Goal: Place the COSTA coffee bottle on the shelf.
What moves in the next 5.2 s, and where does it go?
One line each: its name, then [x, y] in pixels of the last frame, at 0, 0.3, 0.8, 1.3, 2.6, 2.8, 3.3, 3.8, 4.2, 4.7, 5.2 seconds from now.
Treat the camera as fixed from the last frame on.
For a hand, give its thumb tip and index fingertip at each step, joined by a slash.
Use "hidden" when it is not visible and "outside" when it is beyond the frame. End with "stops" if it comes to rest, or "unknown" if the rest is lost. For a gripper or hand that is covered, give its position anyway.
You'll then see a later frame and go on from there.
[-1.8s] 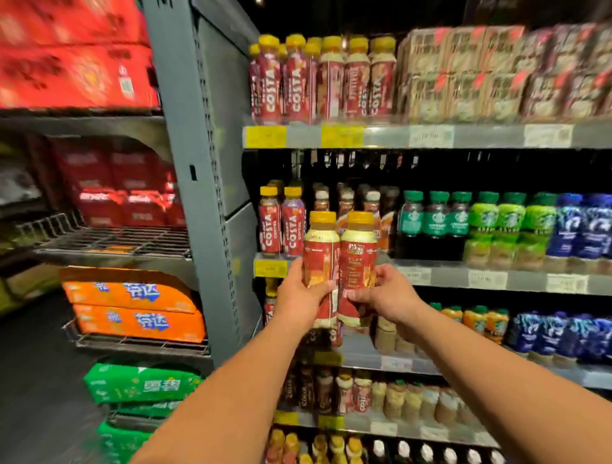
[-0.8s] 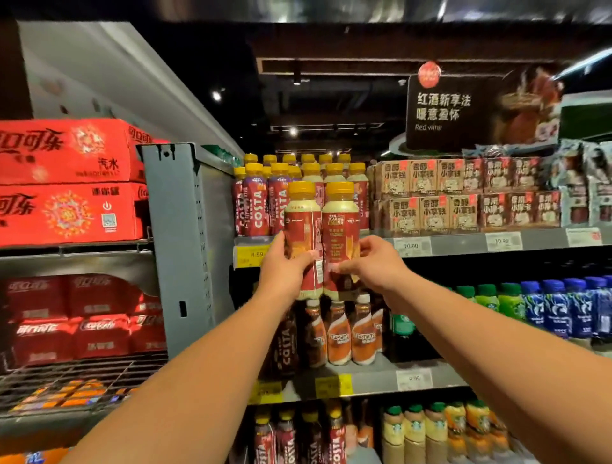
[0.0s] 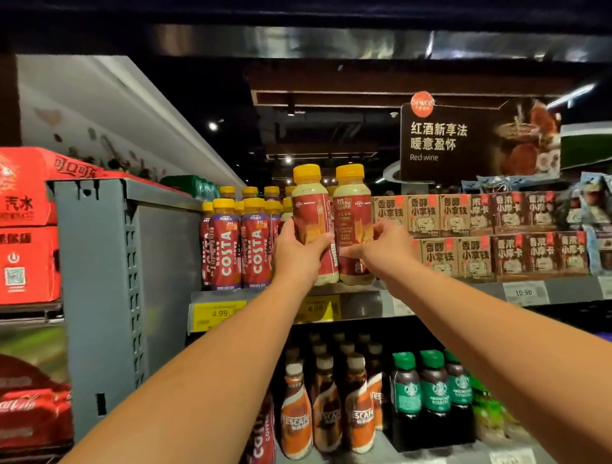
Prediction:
cream COSTA bottle with yellow cap: [314, 225] [313, 230] [320, 241] [320, 241] [331, 240] [330, 241] [328, 241] [328, 241] [328, 241] hidden hidden
cream COSTA bottle with yellow cap: [354, 225] [356, 229] [355, 239] [354, 239] [363, 239] [363, 239] [359, 239] [359, 239] [359, 239] hidden hidden
left hand: [331, 228]/[313, 215] [329, 235]/[303, 220] [336, 245]/[313, 233] [327, 248]/[316, 239] [340, 266]/[318, 237] [337, 268]/[327, 252] [322, 284]/[318, 275] [323, 390]/[316, 378] outside outside outside
right hand: [338, 246]/[358, 232] [337, 245]/[359, 239] [338, 254]/[362, 247] [338, 257]/[359, 257] [356, 255]/[363, 262] [360, 253]/[365, 265] [363, 283]/[374, 284] [380, 378]/[406, 392] outside outside outside

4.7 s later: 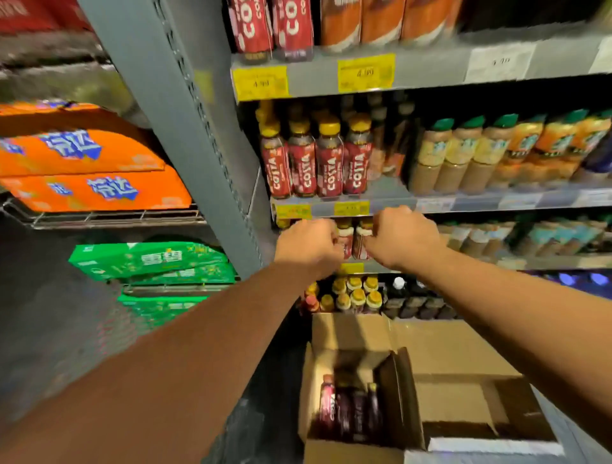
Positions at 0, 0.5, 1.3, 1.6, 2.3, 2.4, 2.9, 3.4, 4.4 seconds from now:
cream COSTA bottle with bear logo: [359, 413] [359, 413] [359, 413] [359, 413] [353, 411] [354, 411] [352, 408] [343, 382] [383, 181]
purple COSTA bottle with yellow cap: [374, 411] [374, 411] [374, 411] [374, 411] [369, 414] [371, 415] [369, 412] [363, 385] [425, 184]
left hand: [335, 240]/[335, 239] [337, 334]/[337, 330] [349, 406]/[344, 391] [355, 416]/[351, 403] [354, 417]/[348, 404] [357, 419]/[347, 401] [356, 418]/[342, 400] [347, 390]/[334, 369] [392, 197]/[380, 162]
right hand: [363, 233]/[380, 232] [365, 335]/[374, 331] [364, 407]/[371, 402] [366, 417]/[376, 413] [366, 420]/[373, 418] [367, 419]/[378, 416] [366, 417]/[374, 409] [359, 393]/[368, 382] [418, 207]/[426, 180]

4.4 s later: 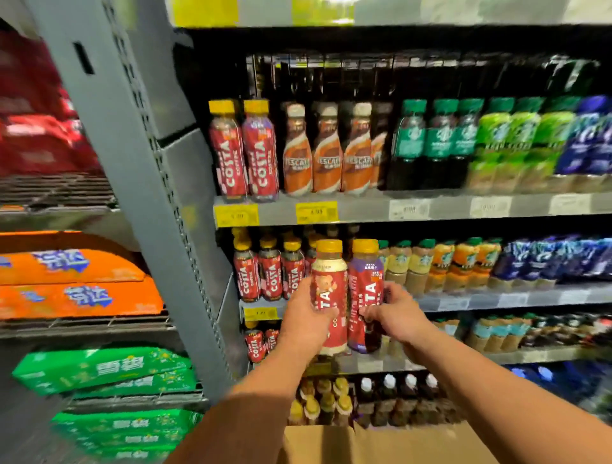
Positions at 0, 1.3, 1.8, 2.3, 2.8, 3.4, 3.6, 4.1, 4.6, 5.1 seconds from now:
cream COSTA bottle with bear logo: [329, 297] outside outside outside outside outside outside outside outside outside
purple COSTA bottle with yellow cap: [365, 296] outside outside outside outside outside outside outside outside outside
left hand: [338, 309]/[328, 278] outside outside outside outside outside outside outside outside outside
right hand: [362, 315]/[367, 291] outside outside outside outside outside outside outside outside outside

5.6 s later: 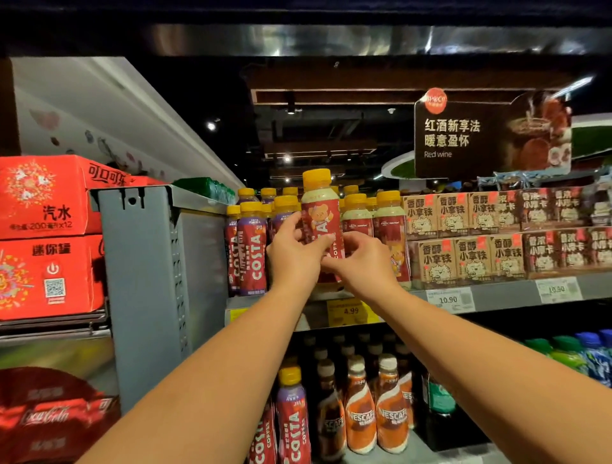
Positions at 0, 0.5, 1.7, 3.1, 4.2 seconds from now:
cream COSTA bottle with bear logo: [322, 228] [326, 233] [323, 245] stops
purple COSTA bottle with yellow cap: [286, 234] [287, 246] [290, 246] stops
left hand: [330, 232]/[303, 210] [307, 254]/[278, 236] [307, 259]/[279, 252] [324, 354]/[315, 331] outside
right hand: [314, 256]/[327, 240] [316, 253]/[334, 241] [311, 266]/[331, 257] [394, 342]/[407, 345] outside

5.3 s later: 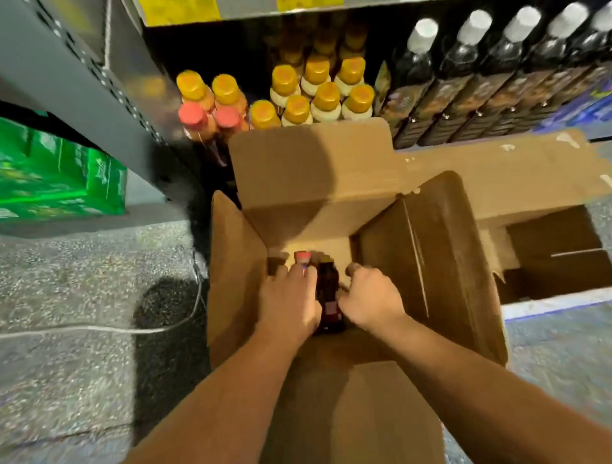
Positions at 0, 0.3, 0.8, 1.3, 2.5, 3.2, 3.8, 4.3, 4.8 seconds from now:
COSTA bottle with red cap: [303, 277] [303, 277] [306, 289] [320, 273] hidden hidden hidden hidden hidden
dark COSTA bottle with yellow cap: [328, 295] [328, 295] [327, 292] [352, 275] hidden hidden hidden hidden hidden
left hand: [316, 292]/[312, 264] [311, 302]/[291, 270] [313, 300]/[302, 286] [326, 291]/[308, 273] unknown
right hand: [339, 284]/[343, 272] [333, 296]/[347, 276] [324, 298]/[337, 286] [341, 287]/[352, 270] unknown

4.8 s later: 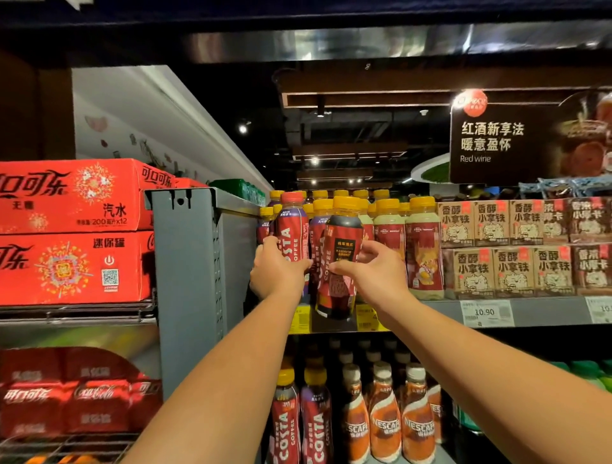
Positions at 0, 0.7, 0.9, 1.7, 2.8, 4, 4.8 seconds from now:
dark COSTA bottle with yellow cap: [340, 258] [315, 266] [300, 259] [271, 223] [261, 240] [262, 253] [262, 253]
left hand: [309, 256]/[278, 243] [285, 259]/[280, 243] [279, 216]/[274, 205] [282, 161]/[275, 153] [273, 195]/[270, 179] [272, 215]/[271, 201] [272, 205]/[263, 197]
right hand: [329, 260]/[354, 240] [301, 268]/[327, 250] [284, 262]/[310, 245] [256, 255]/[279, 225] [248, 265]/[272, 247] [278, 273]/[272, 261] [281, 264]/[277, 262]

